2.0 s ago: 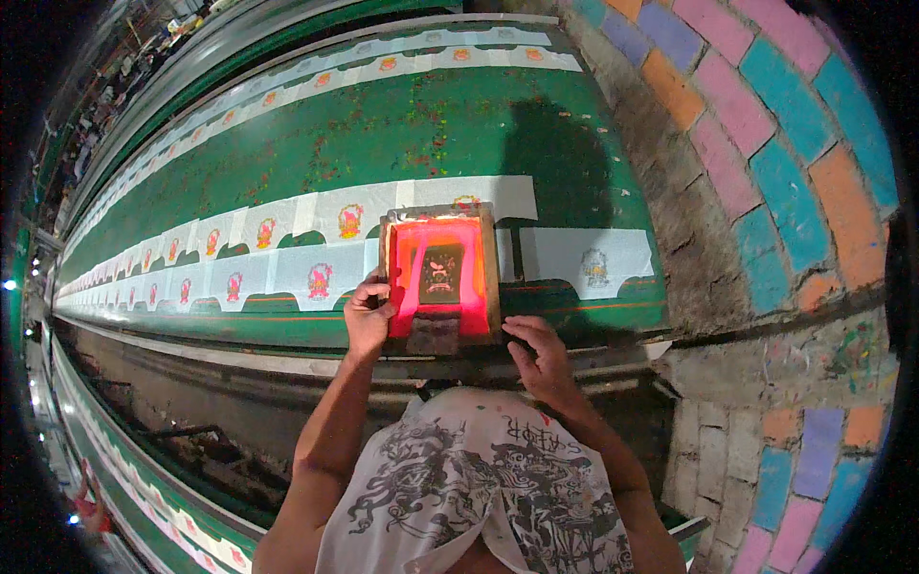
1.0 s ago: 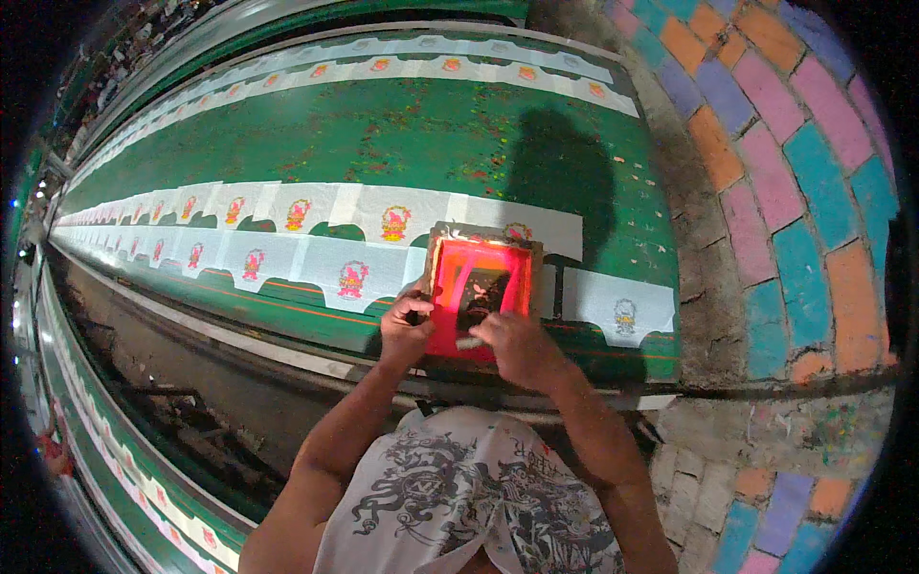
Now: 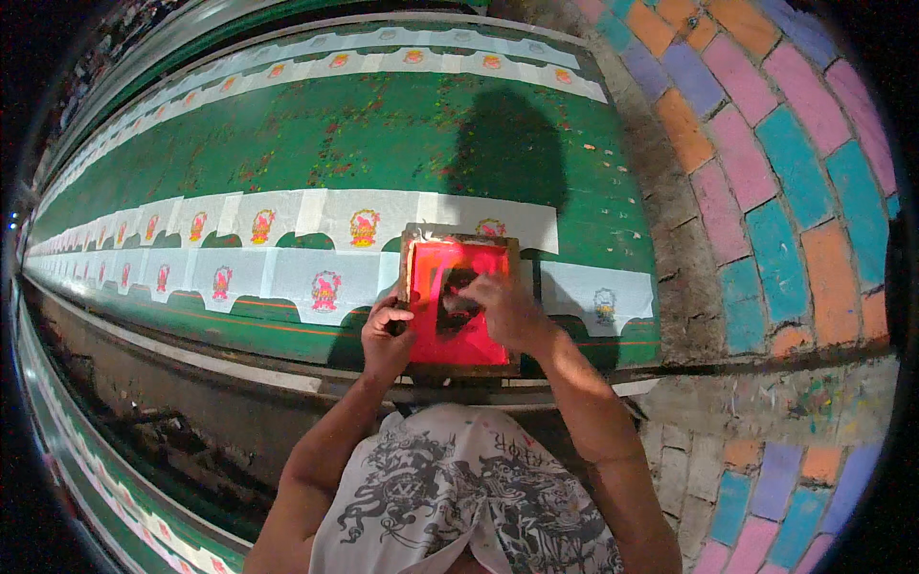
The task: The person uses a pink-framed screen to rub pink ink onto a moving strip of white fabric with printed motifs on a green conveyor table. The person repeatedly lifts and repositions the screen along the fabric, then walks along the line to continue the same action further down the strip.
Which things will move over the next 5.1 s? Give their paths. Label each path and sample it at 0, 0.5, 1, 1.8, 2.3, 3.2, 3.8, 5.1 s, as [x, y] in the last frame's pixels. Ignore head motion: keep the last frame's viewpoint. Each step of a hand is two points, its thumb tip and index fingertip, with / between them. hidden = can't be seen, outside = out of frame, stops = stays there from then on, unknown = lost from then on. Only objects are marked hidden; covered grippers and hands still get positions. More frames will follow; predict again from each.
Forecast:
wooden printing screen with pink ink: [459, 298] [460, 305] [460, 301] [593, 308] [586, 310] [592, 307] stops
small gray squeegee: [461, 298] [458, 316] [452, 366] [592, 363] [596, 362] [600, 292] [597, 350] [595, 365]
left hand: [412, 329]/[411, 317] [412, 330]/[413, 318] [409, 328]/[409, 316] [543, 328]/[552, 320] [546, 331]/[550, 320] [551, 331]/[556, 321] [549, 334]/[557, 323] [558, 332]/[564, 322]
right hand: [482, 310]/[464, 294] [471, 332]/[454, 311] [463, 389]/[452, 363] [629, 365]/[633, 348] [620, 379]/[626, 360] [618, 301]/[606, 285] [618, 361]/[605, 346] [612, 385]/[608, 363]

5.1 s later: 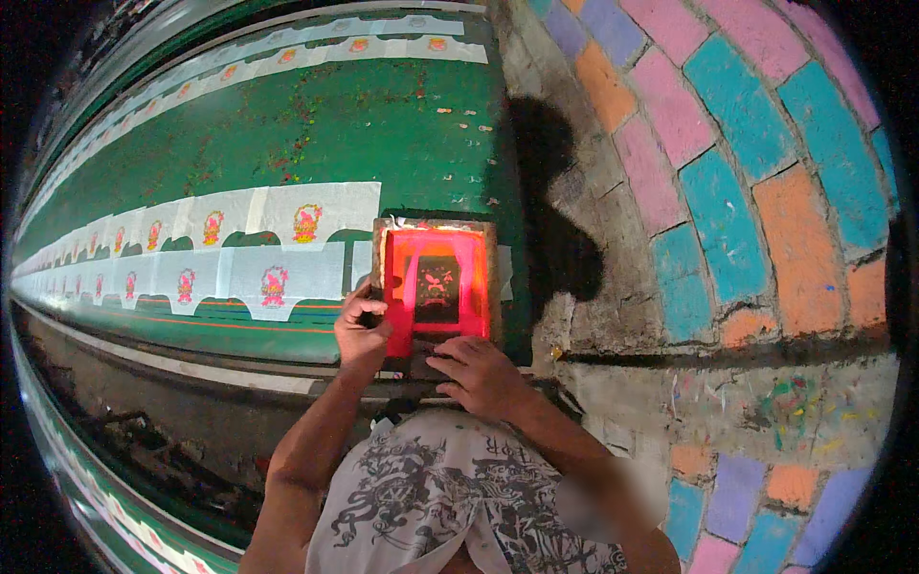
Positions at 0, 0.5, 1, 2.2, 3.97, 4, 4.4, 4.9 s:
wooden printing screen with pink ink: [437, 293] [317, 279] [369, 381] [492, 261] [450, 33] [449, 31] [449, 20] [443, 13]
small gray squeegee: [431, 357] [498, 37] stops
left hand: [389, 319]/[387, 308] [304, 365]/[280, 360] [379, 458]/[356, 464] [525, 327]/[513, 332] [476, 57]/[478, 57] [476, 54]/[478, 54] [478, 27]/[481, 28] [466, 23]/[468, 24]
right hand: [447, 383]/[433, 356] [608, 297]/[605, 284] [545, 325]/[527, 321] [521, 200]/[496, 218] [469, 14]/[453, 26] [467, 12]/[452, 24] [452, 8]/[443, 15] [446, 0]/[436, 8]

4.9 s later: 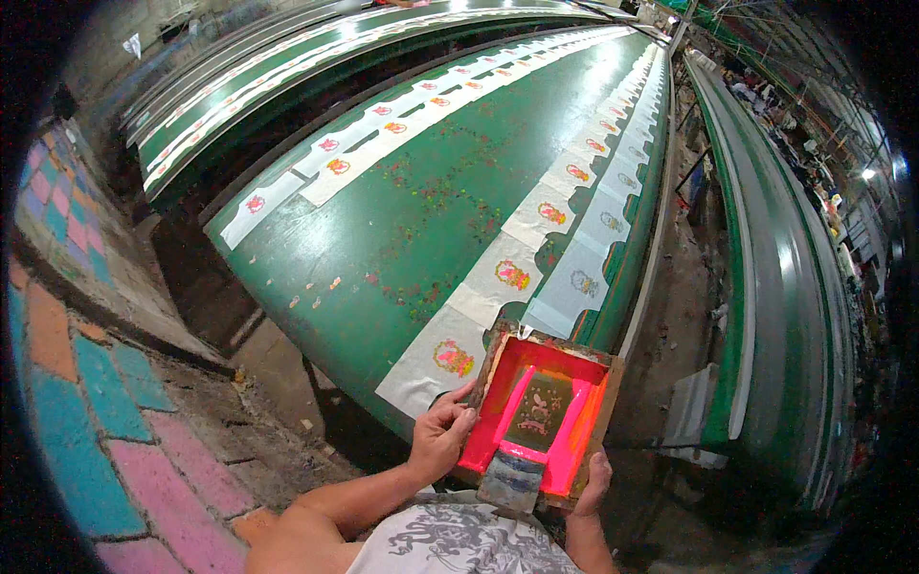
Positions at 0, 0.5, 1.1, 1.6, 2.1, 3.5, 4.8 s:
wooden printing screen with pink ink: [540, 416] [547, 423] [432, 447] [445, 483] [529, 380] [525, 382] [532, 375]
small gray squeegee: [511, 481] [511, 481] [511, 481] [511, 481] [511, 481] [623, 379] [619, 402]
left hand: [472, 415]/[474, 422] [502, 457]/[496, 452] [398, 499]/[383, 491] [439, 541]/[423, 539] [527, 431]/[521, 428] [526, 430]/[522, 429] [523, 420]/[511, 415]
right hand: [591, 453]/[585, 437] [607, 433]/[589, 421] [502, 445]/[484, 427] [508, 456]/[486, 435] [579, 351]/[567, 341] [604, 388]/[594, 381] [589, 380]/[571, 385]

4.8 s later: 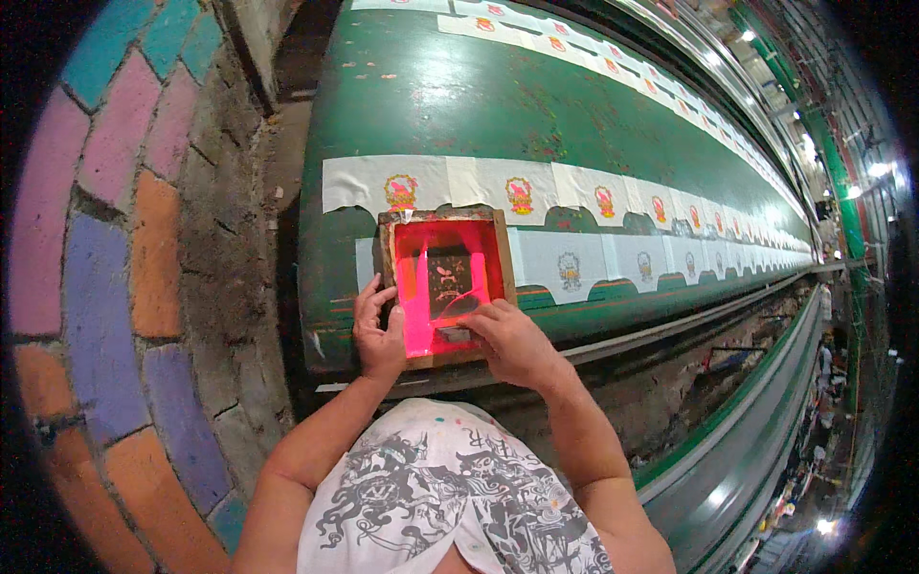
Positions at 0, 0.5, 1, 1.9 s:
small gray squeegee: [457, 326] [429, 267] [440, 310] [449, 343]
right hand: [482, 338]/[462, 319] [464, 281]/[445, 259] [483, 315]/[456, 299] [470, 366]/[450, 344]

